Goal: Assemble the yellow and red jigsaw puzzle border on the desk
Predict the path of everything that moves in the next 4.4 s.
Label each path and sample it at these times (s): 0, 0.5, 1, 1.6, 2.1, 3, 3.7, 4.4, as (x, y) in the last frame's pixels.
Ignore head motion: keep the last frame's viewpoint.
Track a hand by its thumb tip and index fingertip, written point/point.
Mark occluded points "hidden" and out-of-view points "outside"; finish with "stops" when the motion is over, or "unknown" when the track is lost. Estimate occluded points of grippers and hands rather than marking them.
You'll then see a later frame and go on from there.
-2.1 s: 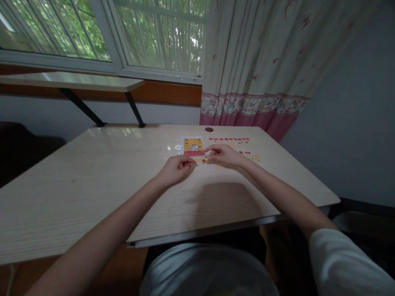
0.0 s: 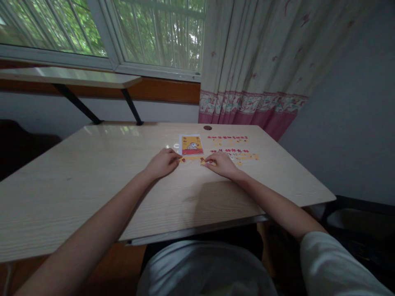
right hand: (204, 165)/(204, 162) (205, 165)/(206, 163) (204, 164)/(204, 161) (205, 163)/(203, 163) (206, 160)/(205, 159) (205, 161)/(203, 159) (223, 145)/(219, 143) (227, 146)/(228, 145)

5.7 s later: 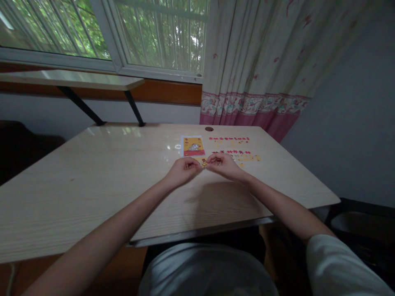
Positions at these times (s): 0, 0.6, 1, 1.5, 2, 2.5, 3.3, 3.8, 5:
left hand: (201, 167)/(201, 170) (197, 166)/(198, 169) (197, 170)/(201, 168) (197, 171)/(202, 169) (198, 171)/(202, 169) (198, 171)/(202, 169) (198, 172)/(203, 169) (198, 172)/(202, 169) (181, 161)/(185, 162)

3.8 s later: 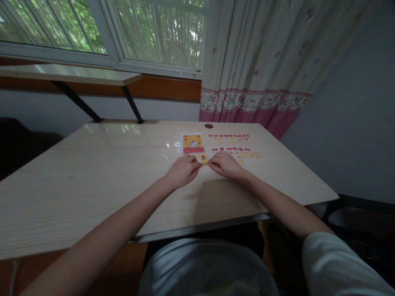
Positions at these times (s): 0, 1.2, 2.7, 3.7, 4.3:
yellow puzzle piece with red spot: hidden (238, 140) (238, 140) (236, 140) (190, 156)
left hand: (198, 169)/(202, 166) (180, 158)/(185, 159) (182, 159)/(185, 159) (178, 158)/(185, 158) (190, 156)/(189, 159)
right hand: (209, 165)/(207, 165) (209, 165)/(207, 164) (237, 140)/(232, 138) (236, 141)/(235, 142) (190, 156)/(190, 154)

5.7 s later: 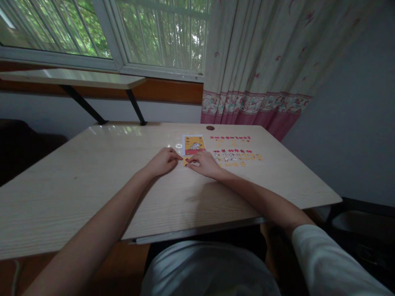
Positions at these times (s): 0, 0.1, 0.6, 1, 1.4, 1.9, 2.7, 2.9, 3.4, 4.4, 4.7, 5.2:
small yellow puzzle piece: hidden hidden hidden hidden hidden hidden hidden hidden hidden (216, 140) (216, 140) (198, 157)
left hand: (176, 160)/(183, 160) (176, 160)/(183, 160) (176, 161)/(184, 162) (176, 161)/(183, 162) (177, 161)/(184, 162) (179, 163)/(187, 164) (183, 165)/(186, 166) (184, 165)/(187, 165) (183, 165)/(186, 165) (178, 160)/(184, 160) (178, 160)/(184, 160) (192, 159)/(192, 161)
right hand: (187, 165)/(188, 163) (187, 165)/(188, 162) (188, 165)/(187, 162) (188, 165)/(185, 165) (189, 165)/(186, 165) (203, 158)/(201, 158) (203, 160)/(200, 158) (203, 160)/(200, 158) (216, 143)/(212, 141) (219, 143)/(216, 143) (218, 142)/(216, 141) (197, 157)/(198, 155)

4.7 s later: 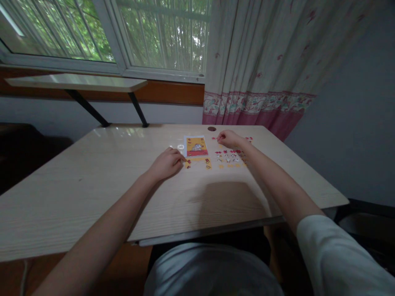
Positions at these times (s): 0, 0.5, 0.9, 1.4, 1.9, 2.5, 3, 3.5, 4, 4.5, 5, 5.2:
small yellow puzzle piece: (218, 141) (201, 159) (197, 160) (196, 162) (192, 174) (193, 172) (193, 168) (191, 165) (188, 171) stops
left hand: (180, 161)/(186, 162) (194, 161)/(194, 163) (195, 159)/(193, 163) (188, 158)/(189, 160) (183, 161)/(185, 162) (184, 162)/(184, 165) (191, 168)/(189, 169) (189, 166)/(187, 167) (182, 162)/(184, 159) (186, 168)/(185, 160) stops
right hand: (220, 143)/(218, 142) (199, 159)/(201, 156) (200, 159)/(198, 159) (197, 161)/(197, 161) (193, 176)/(191, 173) (193, 173)/(194, 171) (194, 169)/(194, 169) (194, 165)/(194, 165) (191, 171)/(190, 171) stops

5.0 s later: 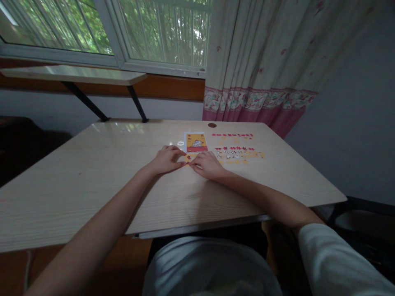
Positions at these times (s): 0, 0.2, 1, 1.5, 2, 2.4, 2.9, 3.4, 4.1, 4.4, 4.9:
yellow and red puzzle piece: hidden hidden (247, 139) (247, 139) (247, 139) (247, 139) (247, 139) (247, 139) (246, 142) (246, 142) (219, 142)
left hand: (185, 163)/(185, 155) (185, 163)/(185, 155) (187, 159)/(188, 156) (189, 162)/(189, 156) (186, 158)/(187, 155) (186, 160)/(187, 155) (186, 160)/(186, 155) (185, 158)/(186, 155) (184, 159)/(186, 155) (184, 158)/(186, 155) (191, 158)/(192, 160)
right hand: (190, 166)/(190, 166) (190, 167)/(190, 166) (210, 158)/(208, 153) (206, 162)/(207, 154) (208, 161)/(208, 154) (207, 162)/(207, 157) (213, 153)/(212, 150) (247, 142)/(244, 140) (244, 142)/(244, 141) (244, 143)/(244, 143) (215, 143)/(216, 141)

